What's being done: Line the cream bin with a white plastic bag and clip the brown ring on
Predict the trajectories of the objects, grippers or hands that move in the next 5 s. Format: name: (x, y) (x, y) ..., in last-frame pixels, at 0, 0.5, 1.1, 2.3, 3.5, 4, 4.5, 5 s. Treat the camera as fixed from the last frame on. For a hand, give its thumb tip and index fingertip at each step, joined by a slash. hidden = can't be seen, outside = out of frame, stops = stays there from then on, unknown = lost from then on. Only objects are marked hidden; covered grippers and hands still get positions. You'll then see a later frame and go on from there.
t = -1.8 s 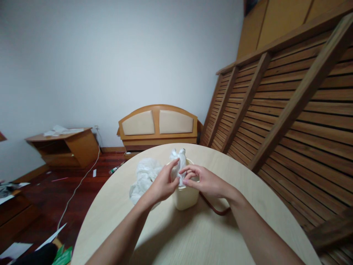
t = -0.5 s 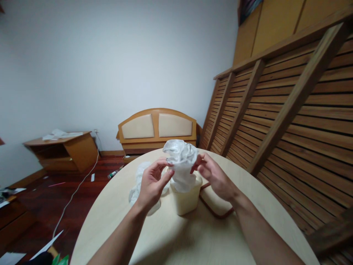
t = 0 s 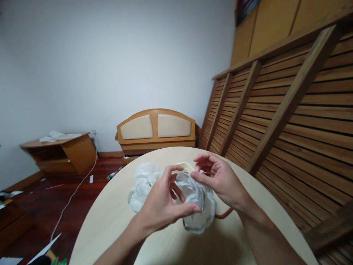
cream bin: (185, 168) (185, 168) (185, 168) (185, 168) (188, 207) stops
white plastic bag: (194, 200) (184, 165) (188, 202) (190, 182) (190, 209) (189, 218) (188, 223) (189, 224)
brown ring: (223, 212) (223, 212) (223, 212) (223, 212) (223, 212) (223, 212) (223, 212) (218, 201)
left hand: (200, 205)/(185, 172) (156, 157)/(152, 157) (172, 176)/(175, 174) (174, 169)/(168, 161) (192, 233)/(186, 195) (184, 212)/(177, 181) (178, 209)/(161, 173) (172, 205)/(166, 179)
right hand: (189, 174)/(194, 162) (212, 154)/(214, 148) (199, 216)/(193, 190) (198, 164)/(197, 162) (197, 216)/(190, 186) (193, 219)/(196, 176) (193, 221)/(196, 177) (215, 188)/(216, 184)

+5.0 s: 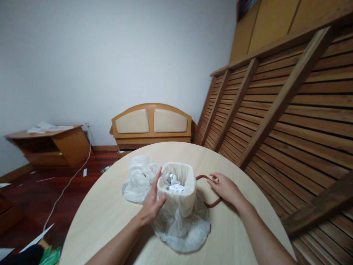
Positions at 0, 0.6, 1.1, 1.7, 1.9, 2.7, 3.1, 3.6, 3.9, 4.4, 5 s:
brown ring: (208, 191) (217, 161) (206, 168) (189, 183) (187, 182) (177, 173) (179, 173) (179, 173) (179, 174) (180, 176) (180, 178)
left hand: (164, 194)/(160, 171) (164, 193)/(170, 185) (167, 194)/(172, 189) (167, 196)/(168, 183) (170, 203)/(165, 180) (164, 182)/(162, 166) (164, 181)/(164, 168) (165, 182)/(165, 168) (165, 182)/(165, 168) (164, 186)/(165, 169) (165, 190)/(167, 170)
right hand: (207, 180)/(207, 177) (225, 165)/(224, 166) (211, 167)/(211, 167) (203, 174)/(202, 172) (202, 173)/(202, 170) (194, 182)/(192, 169) (194, 181)/(192, 170) (192, 185)/(191, 167) (194, 184)/(191, 165) (192, 189)/(191, 167) (192, 195)/(191, 169)

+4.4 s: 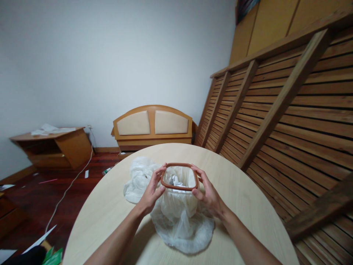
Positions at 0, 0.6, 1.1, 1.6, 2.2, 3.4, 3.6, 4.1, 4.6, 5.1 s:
cream bin: (180, 197) (180, 197) (180, 197) (180, 198) (183, 179) (145, 154) stops
white plastic bag: (182, 213) (182, 213) (182, 213) (182, 214) (184, 191) (148, 160) stops
brown ring: (180, 177) (180, 178) (180, 180) (180, 180) (185, 163) (145, 145) stops
crumpled white plastic bag: (140, 180) (140, 180) (140, 180) (140, 180) (141, 176) (119, 185) (119, 187) (116, 191) stops
left hand: (164, 186)/(166, 170) (166, 191)/(167, 170) (164, 189)/(168, 172) (159, 180)/(163, 168) (136, 182)/(140, 176) (124, 177)/(123, 178) (129, 170)/(125, 167) (151, 180)/(152, 172) (176, 189)/(179, 182) (176, 188)/(178, 181)
right hand: (192, 190)/(191, 168) (192, 196)/(191, 170) (192, 195)/(191, 170) (189, 196)/(190, 171) (187, 176)/(192, 176) (159, 167)/(160, 153) (181, 178)/(182, 168) (194, 183)/(194, 177) (187, 184)/(186, 175) (185, 184)/(185, 175)

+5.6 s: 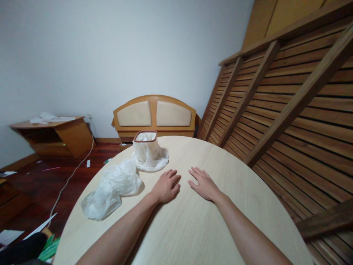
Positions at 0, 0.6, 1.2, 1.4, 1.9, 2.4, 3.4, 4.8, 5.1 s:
cream bin: (146, 147) (146, 147) (146, 147) (146, 147) (149, 148) (154, 151) (184, 182) (186, 190) (186, 190)
white plastic bag: (149, 154) (149, 154) (149, 154) (149, 154) (153, 156) (158, 158) (187, 198) (187, 205) (187, 205)
brown ring: (145, 137) (145, 137) (145, 137) (145, 137) (146, 137) (152, 139) (182, 161) (185, 167) (185, 168)
left hand: (179, 185)/(181, 177) (179, 186)/(181, 178) (178, 181)/(180, 174) (166, 160)/(169, 155) (148, 143)/(150, 141) (155, 144)/(156, 143) (189, 177)/(193, 176) (183, 188)/(179, 152) (184, 188)/(179, 154)
right hand: (189, 181)/(188, 171) (189, 182)/(188, 171) (189, 182)/(188, 171) (189, 182)/(188, 171) (190, 182)/(189, 172) (190, 182)/(189, 172) (200, 159)/(197, 162) (191, 189)/(184, 154) (191, 188)/(185, 154)

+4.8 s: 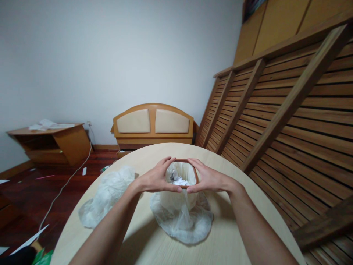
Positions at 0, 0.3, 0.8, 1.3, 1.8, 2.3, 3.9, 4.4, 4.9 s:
brown ring: (181, 173) (182, 173) (182, 173) (182, 172) (182, 173) (183, 172) hidden (208, 171) (209, 169)
left hand: (180, 192)/(176, 158) (181, 193)/(176, 160) (183, 192)/(179, 160) (183, 190)/(178, 160) (183, 190)/(178, 160) (184, 188)/(178, 159) (184, 183)/(179, 159) stops

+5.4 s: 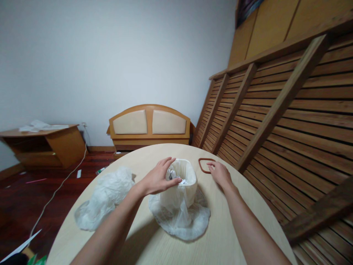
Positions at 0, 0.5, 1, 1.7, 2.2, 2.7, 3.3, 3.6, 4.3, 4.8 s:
cream bin: (180, 190) (180, 186) (177, 176) (176, 171) stops
white plastic bag: (180, 205) (182, 197) (180, 187) (177, 178) (176, 173) (177, 172) (175, 172) (174, 175) stops
left hand: (181, 180)/(177, 159) (178, 168)/(176, 158) (176, 171)/(177, 171) (172, 167)/(174, 167) (174, 172)/(175, 169) (162, 169)/(162, 170) (154, 164)/(156, 162) (159, 157)/(159, 152) (176, 172)/(177, 174) (163, 157)/(164, 155)
right hand: (210, 166)/(206, 164) (184, 180)/(182, 177) (186, 170)/(184, 170) (177, 202)/(177, 202) (182, 174)/(181, 175) (185, 164)/(183, 164) (182, 168)/(181, 168) (181, 172)/(180, 173) (182, 168)/(174, 158) (180, 174)/(175, 174)

